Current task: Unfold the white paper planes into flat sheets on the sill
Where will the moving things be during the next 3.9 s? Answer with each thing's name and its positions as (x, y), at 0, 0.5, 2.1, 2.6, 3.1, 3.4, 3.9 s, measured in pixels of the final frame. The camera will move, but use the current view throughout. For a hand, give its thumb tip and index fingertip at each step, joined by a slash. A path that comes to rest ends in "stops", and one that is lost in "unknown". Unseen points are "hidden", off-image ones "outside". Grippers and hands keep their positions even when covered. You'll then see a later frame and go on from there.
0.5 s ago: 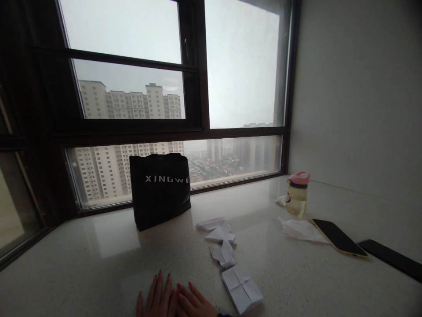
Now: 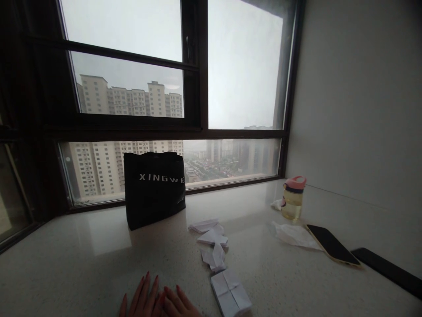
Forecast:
pile of white folded paper planes: (220, 264) (220, 264) (199, 285) (193, 286) (186, 284) (181, 288) (167, 284)
right hand: outside/(156, 310) outside/(154, 308) (194, 245)/(192, 242) (198, 237)/(198, 238) unknown

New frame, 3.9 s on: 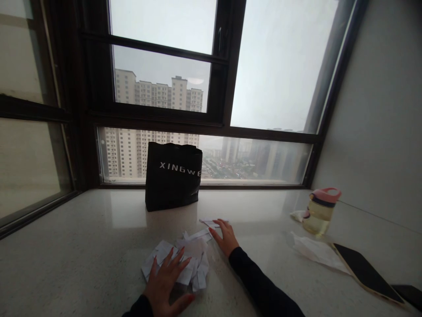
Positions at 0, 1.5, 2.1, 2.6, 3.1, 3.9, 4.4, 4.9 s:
pile of white folded paper planes: (178, 264) (180, 268) (176, 275) (173, 263) (180, 264) (177, 268) (176, 265) (179, 270)
narrow white paper plane: (212, 224) (187, 247) (191, 230) (181, 244) (183, 250) (183, 251) (182, 250) hidden
left hand: (189, 289)/(190, 259) (168, 273)/(170, 254) (157, 259)/(159, 239) (172, 279)/(175, 252) (165, 269)/(171, 248) (168, 269)/(170, 251) (168, 272)/(169, 250) (159, 282)/(169, 249)
right hand: (211, 230)/(212, 223) (191, 275)/(192, 245) (198, 263)/(195, 241) (183, 301)/(181, 254) (194, 259)/(191, 248) (189, 268)/(184, 255) (192, 264)/(187, 262) (214, 242)/(217, 226)

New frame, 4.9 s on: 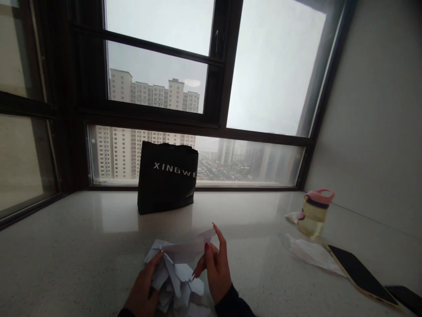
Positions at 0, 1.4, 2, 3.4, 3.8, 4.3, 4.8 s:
pile of white folded paper planes: (173, 277) (165, 275) (136, 271) (95, 272) stops
left hand: (151, 292)/(162, 254) (180, 298)/(187, 277) (166, 297)/(169, 275) (178, 288)/(180, 266) stops
right hand: (210, 246)/(213, 228) (199, 249)/(190, 258) (196, 263)/(193, 243) (183, 288)/(181, 257) stops

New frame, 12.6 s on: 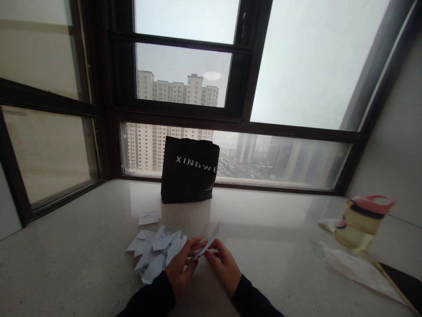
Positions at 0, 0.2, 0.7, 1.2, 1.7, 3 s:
white paper plane: (208, 242) (208, 249) (211, 249) (211, 248) (214, 239) (223, 238)
white paper plane: (177, 249) (177, 249) (177, 259) (176, 246) (197, 250) (195, 247)
left hand: (196, 263)/(201, 240) (190, 282)/(205, 248) (178, 254)/(174, 243) (176, 236)/(171, 239) (194, 250)/(190, 245) (192, 253)/(190, 247)
right hand: (206, 255)/(203, 247) (210, 252)/(206, 243) (213, 247)/(209, 244) (212, 247)/(207, 243) (219, 245)/(215, 232) (229, 239)/(225, 235)

